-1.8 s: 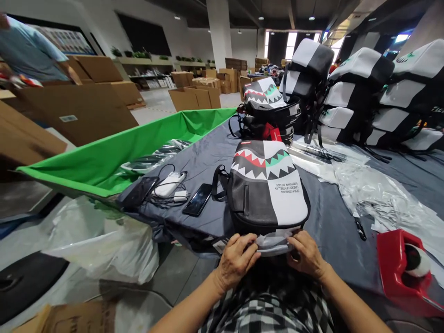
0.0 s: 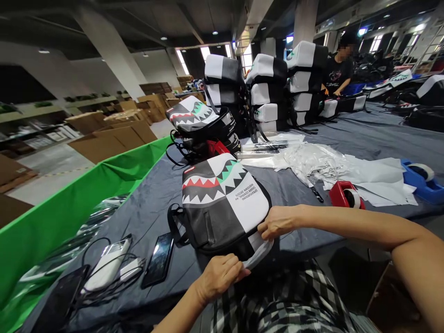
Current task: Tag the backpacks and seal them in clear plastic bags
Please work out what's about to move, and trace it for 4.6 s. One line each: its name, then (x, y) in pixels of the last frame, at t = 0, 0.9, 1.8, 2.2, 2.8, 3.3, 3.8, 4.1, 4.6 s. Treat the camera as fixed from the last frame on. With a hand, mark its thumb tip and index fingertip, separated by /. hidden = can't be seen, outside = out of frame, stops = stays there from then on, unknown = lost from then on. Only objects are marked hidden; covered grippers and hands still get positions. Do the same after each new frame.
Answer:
white tissue paper wrap: (259, 252) (258, 260) (269, 243) (269, 242) (273, 239) (250, 258) (266, 246) (266, 246) (273, 231)
left hand: (246, 268)/(240, 276) (245, 285)/(248, 283) (264, 259)/(262, 263) (263, 259)/(260, 261) (265, 254)/(260, 259) (225, 265)/(236, 262) (267, 224)/(275, 249) (271, 226)/(274, 254) (276, 237)/(273, 247)
right hand: (268, 240)/(270, 238) (277, 248)/(276, 248) (272, 229)/(273, 235) (270, 227)/(274, 231) (281, 237)/(278, 232) (263, 249)/(264, 248) (267, 245)/(263, 239) (268, 237)/(268, 238) (282, 237)/(279, 215)

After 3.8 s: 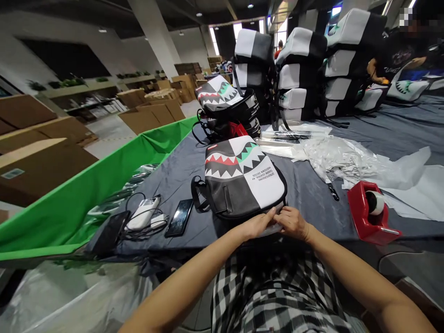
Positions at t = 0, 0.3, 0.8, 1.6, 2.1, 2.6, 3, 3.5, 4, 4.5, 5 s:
white tissue paper wrap: (271, 228) (271, 228) (280, 216) (286, 215) (288, 215) (286, 212) (284, 215) (283, 214) (283, 213) (285, 215) (274, 229)
piece of clear tape: hidden hidden hidden (388, 228) (393, 237) hidden hidden hidden hidden hidden hidden
left hand: (275, 209)/(279, 233) (279, 211)/(277, 237) (282, 222)/(278, 231) (282, 226)/(281, 223) (282, 226)/(282, 227) (282, 226)/(279, 229) (285, 229)/(279, 231) (280, 224)/(281, 229) (278, 223)/(279, 213) (274, 234)/(285, 224) (251, 231)/(260, 231)
right hand: (272, 227)/(269, 222) (274, 221)/(274, 222) (288, 225)/(289, 203) (398, 224)/(391, 230) (398, 235)/(398, 244) (299, 233)/(297, 240) (281, 226)/(281, 234) (272, 222)/(272, 223) (283, 226)/(284, 235) (287, 224)/(286, 231) (280, 230)/(277, 227)

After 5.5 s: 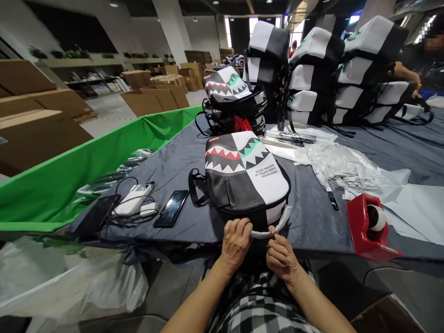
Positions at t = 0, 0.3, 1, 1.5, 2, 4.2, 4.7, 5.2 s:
black and white shark-mouth backpack: (246, 179) (246, 179) (240, 182) (248, 179) (248, 177) (219, 188) stops
white tissue paper wrap: (269, 233) (266, 233) (257, 231) (259, 224) (258, 226) hidden hidden hidden
translucent tissue paper strip: hidden hidden hidden hidden hidden (405, 221) (393, 219) (417, 214)
left hand: (250, 232)/(251, 228) (251, 246)/(249, 240) (231, 229)/(231, 229) (261, 248)/(261, 242) (251, 238)/(257, 234) unknown
right hand: (274, 238)/(271, 234) (275, 235)/(272, 233) (283, 218)/(278, 206) (273, 211)/(275, 212) (273, 218)/(269, 214) (410, 222)/(403, 227) (401, 223)/(403, 231) (421, 228)/(427, 234)

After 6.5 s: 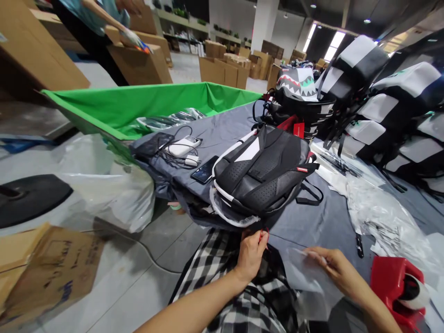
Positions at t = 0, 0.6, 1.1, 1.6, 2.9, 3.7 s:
translucent tissue paper strip: (304, 273) (284, 253) (276, 239) (284, 245) (297, 248) (298, 245)
left hand: (267, 232)/(270, 239) (267, 246)/(271, 250) (261, 229)/(259, 222) (263, 218)/(257, 219) (261, 222)/(257, 222) (263, 227)/(260, 225)
right hand: (308, 252)/(303, 263) (263, 221)/(270, 228) (266, 226)/(266, 228) (276, 213)/(276, 220) (266, 220)/(266, 219) (264, 224)/(264, 231)

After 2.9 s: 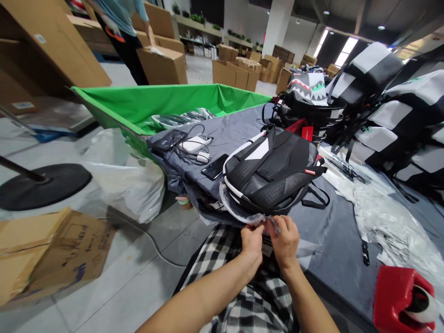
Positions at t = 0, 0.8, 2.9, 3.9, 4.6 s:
translucent tissue paper strip: (302, 248) (303, 245) (290, 241) (272, 230) (273, 231)
left hand: (267, 221)/(263, 221) (269, 224)/(266, 223) (276, 229)/(269, 230) (275, 228)/(271, 224) (269, 223)/(268, 222)
right hand: (272, 219)/(272, 218) (270, 222)/(269, 229) (340, 281)/(332, 290) (276, 222)/(276, 224) (276, 225)/(273, 226)

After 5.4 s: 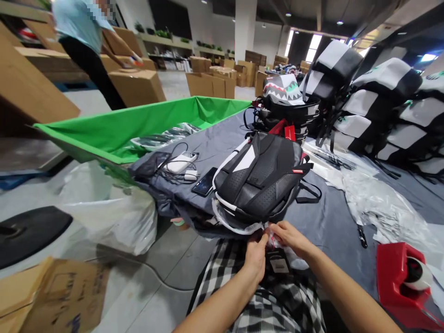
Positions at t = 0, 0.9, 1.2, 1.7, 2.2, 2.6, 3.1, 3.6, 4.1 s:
black and white shark-mouth backpack: (260, 180) (260, 180) (260, 180) (260, 180) (260, 180) (260, 180) (260, 180) (270, 192) (279, 202)
translucent tissue paper strip: (276, 240) (257, 230) (259, 232) (258, 227) (252, 227) (254, 235) (274, 253) (277, 253) (283, 264)
left hand: (271, 229)/(268, 225) (257, 231)/(254, 226) (253, 228)/(252, 231) (249, 225)/(251, 230) (246, 225)/(249, 228) (247, 238)/(253, 231) (253, 234)/(253, 237) (273, 253)/(272, 258) (264, 287)/(273, 273)
right hand: (267, 222)/(277, 235) (264, 227)/(263, 229) (269, 226)/(265, 228) (266, 222)/(265, 226) (260, 236)/(253, 227) (256, 231)/(254, 231) (271, 230)/(265, 227) (283, 251)/(276, 251) (299, 256)/(288, 254)

